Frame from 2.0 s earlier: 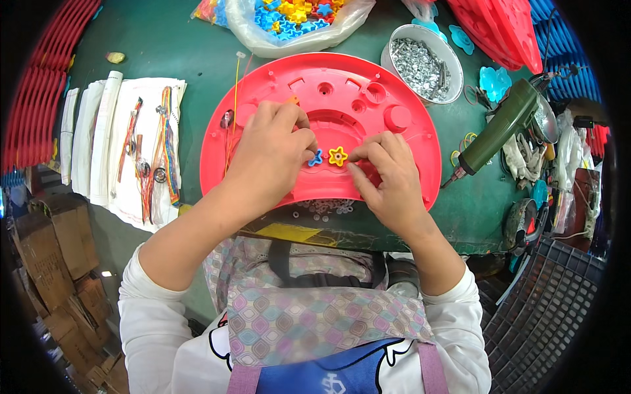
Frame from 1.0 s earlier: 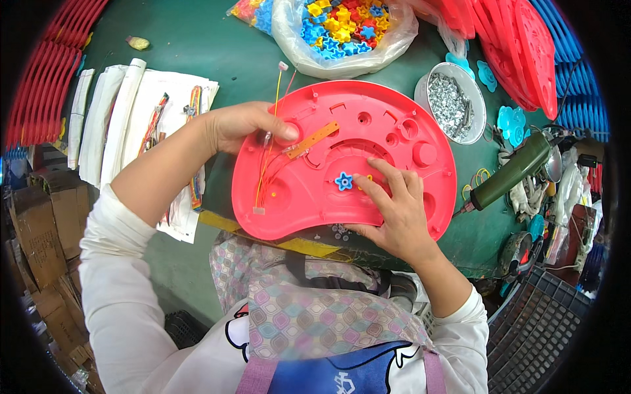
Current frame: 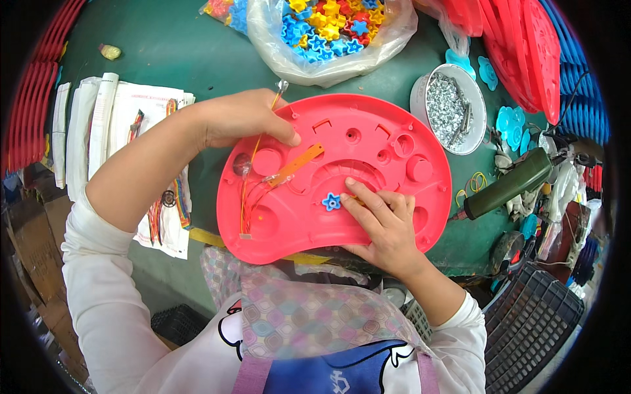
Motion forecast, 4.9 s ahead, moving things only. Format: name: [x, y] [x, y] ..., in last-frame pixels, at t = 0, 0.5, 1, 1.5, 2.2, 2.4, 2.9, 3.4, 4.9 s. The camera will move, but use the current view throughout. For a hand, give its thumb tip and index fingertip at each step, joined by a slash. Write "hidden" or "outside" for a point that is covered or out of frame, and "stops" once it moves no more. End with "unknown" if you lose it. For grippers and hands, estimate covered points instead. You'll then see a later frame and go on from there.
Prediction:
red plastic toy tray: [335, 178] [334, 175] [336, 168] [335, 166] stops
green electric screwdriver: [509, 183] [509, 183] [509, 183] [509, 183] [509, 183] [509, 183] [509, 279] [433, 325] [488, 296]
orange circuit strip with wires: [298, 164] [298, 164] [298, 164] [304, 149] [338, 190] [351, 186] [345, 189] [349, 186] [349, 191]
left hand: [297, 145]/[299, 139] [298, 147]/[299, 140] [288, 118]/[298, 85] [296, 159]/[293, 153] [325, 194]/[320, 186] [338, 196]/[339, 188] [331, 193]/[335, 186] [339, 186]/[342, 180] [337, 196]/[339, 191]
right hand: [346, 247]/[345, 198] [344, 246]/[345, 197] [339, 237]/[348, 184] [335, 237]/[349, 185] [429, 214]/[479, 187] [513, 193]/[529, 186] [537, 290]/[536, 214] [411, 345]/[447, 256] [476, 324]/[501, 222]

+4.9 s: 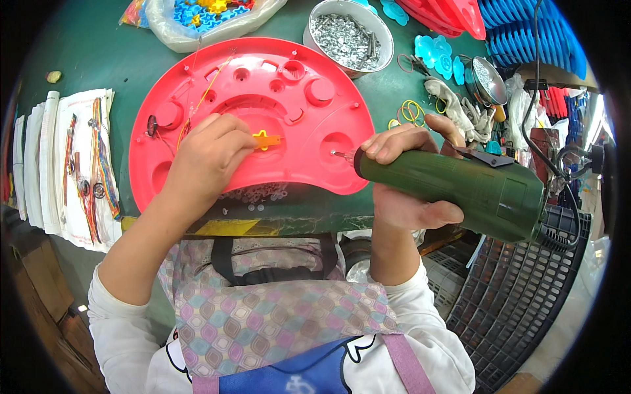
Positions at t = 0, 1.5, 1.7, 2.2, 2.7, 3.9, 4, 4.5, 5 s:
green electric screwdriver: [454, 187] [388, 240] [396, 192] [376, 146] [363, 145] [364, 139] [382, 138] [415, 149] [349, 165]
left hand: [247, 151]/[246, 144] [241, 158]/[248, 149] [255, 168]/[258, 149] [253, 158]/[255, 148] [247, 151]/[250, 139] [250, 153]/[253, 145] [258, 152]/[263, 142] [274, 149]/[277, 134] [261, 145]/[267, 123]
right hand: [460, 245]/[434, 110] [439, 297]/[382, 136] [462, 275]/[413, 94] [458, 250]/[374, 59] [413, 256]/[341, 63] [421, 229]/[325, 51] [451, 236]/[354, 48] [448, 241]/[371, 68] [455, 265]/[343, 51]

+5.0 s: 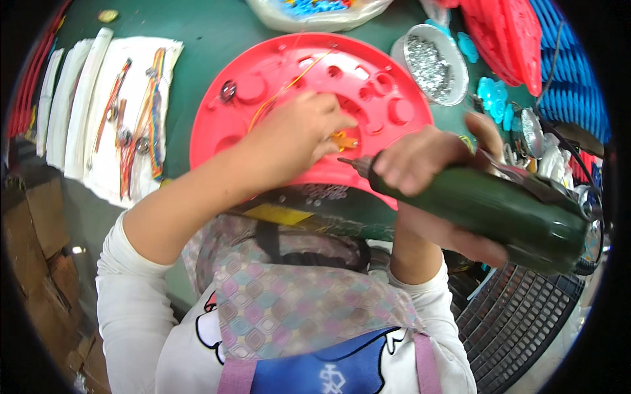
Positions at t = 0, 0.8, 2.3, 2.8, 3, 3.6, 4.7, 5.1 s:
green electric screwdriver: [478, 209] [452, 218] [412, 137] [454, 112] [481, 144] [516, 184] [528, 222] [527, 199]
left hand: [333, 143]/[344, 124] [288, 169]/[288, 156] [305, 134]/[302, 126] [230, 97]/[239, 76] [225, 116]/[228, 96] [378, 81]/[400, 78] [363, 85]/[373, 76] [359, 90]/[381, 79]
right hand: [490, 288]/[463, 102] [488, 305]/[457, 109] [394, 223]/[310, 66] [512, 175]/[395, 19] [530, 209]/[440, 38] [541, 227]/[510, 119] [535, 253]/[541, 183] [533, 205]/[534, 169]

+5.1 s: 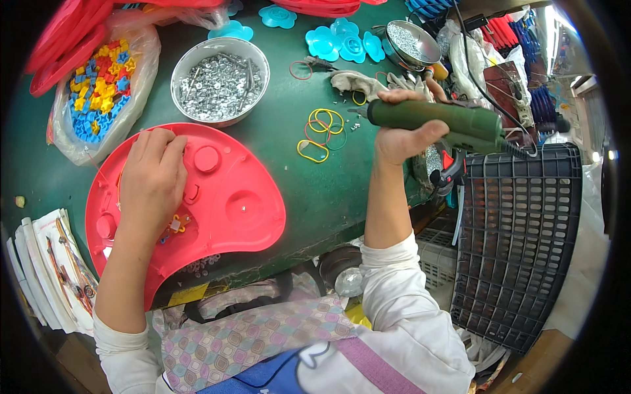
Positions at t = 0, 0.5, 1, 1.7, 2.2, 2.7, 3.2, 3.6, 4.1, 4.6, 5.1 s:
green electric screwdriver: [434, 121] [424, 98] [371, 193] [135, 316] [106, 337] [121, 312] [117, 316] [118, 290] [95, 254] [448, 164] [349, 51]
left hand: [175, 161]/[181, 138] [176, 157]/[180, 140] [215, 222]/[206, 207] [150, 280]/[141, 272] [146, 282]/[133, 277] [135, 278]/[125, 275] [138, 280]/[126, 280] [139, 279]/[129, 277] [137, 276]/[128, 274] [270, 165]/[260, 162] [223, 92]/[234, 82]
right hand: [441, 126]/[427, 80] [425, 95]/[413, 65] [465, 244]/[349, 82] [242, 382]/[67, 242] [149, 381]/[65, 274] [212, 374]/[65, 251] [175, 368]/[71, 249] [151, 338]/[90, 241] [104, 293]/[79, 223] [485, 182]/[434, 87] [357, 42]/[318, 18]

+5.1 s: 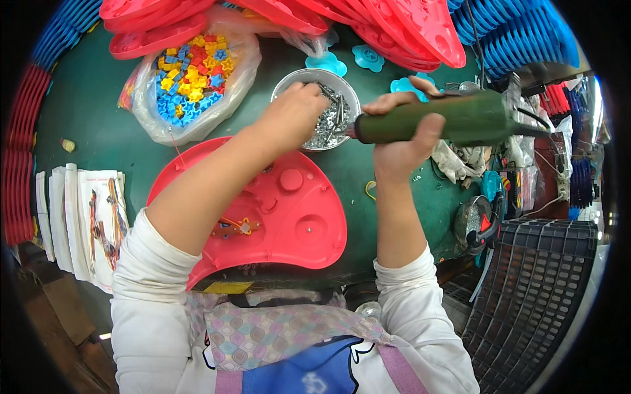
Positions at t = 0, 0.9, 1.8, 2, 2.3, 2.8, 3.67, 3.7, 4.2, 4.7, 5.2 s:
green electric screwdriver: [434, 120] [420, 136] [428, 163] [385, 162] [360, 156] [331, 133] [269, 166] [266, 167] [258, 177] [248, 166] [444, 173]
left hand: [311, 117]/[322, 111] [300, 141]/[304, 132] [303, 136]/[301, 132] [306, 135]/[302, 133] [306, 132]/[307, 131] [278, 141]/[277, 133] [253, 181]/[250, 165] [253, 181]/[250, 166] [251, 185]/[247, 169] [254, 181]/[246, 173] [234, 171]/[234, 161]
right hand: [444, 119]/[412, 79] [470, 174]/[407, 76] [471, 221]/[418, 98] [441, 214]/[375, 95] [400, 184]/[351, 89] [351, 159]/[319, 90] [385, 218]/[286, 87] [384, 221]/[286, 88] [363, 234]/[288, 97] [310, 189]/[273, 99] [483, 181]/[425, 106]

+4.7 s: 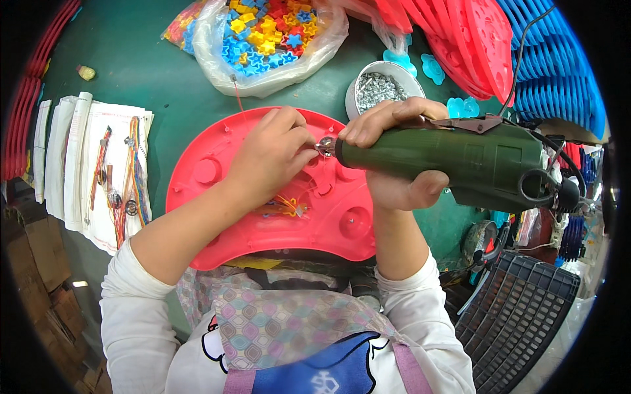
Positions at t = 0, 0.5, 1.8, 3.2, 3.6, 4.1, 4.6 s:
green electric screwdriver: [442, 160] [503, 197] [472, 165] stops
left hand: [310, 155]/[305, 145] [294, 140]/[297, 130] [266, 170]/[274, 188] [253, 170]/[247, 162] [275, 166]/[274, 141] [271, 168]/[281, 140] [181, 208]/[180, 182]
right hand: [442, 189]/[390, 86] [523, 214]/[490, 138] [280, 191]/[265, 173] [294, 139]/[293, 130] [295, 144]/[291, 135] [326, 163]/[327, 158] [320, 178]/[317, 160]

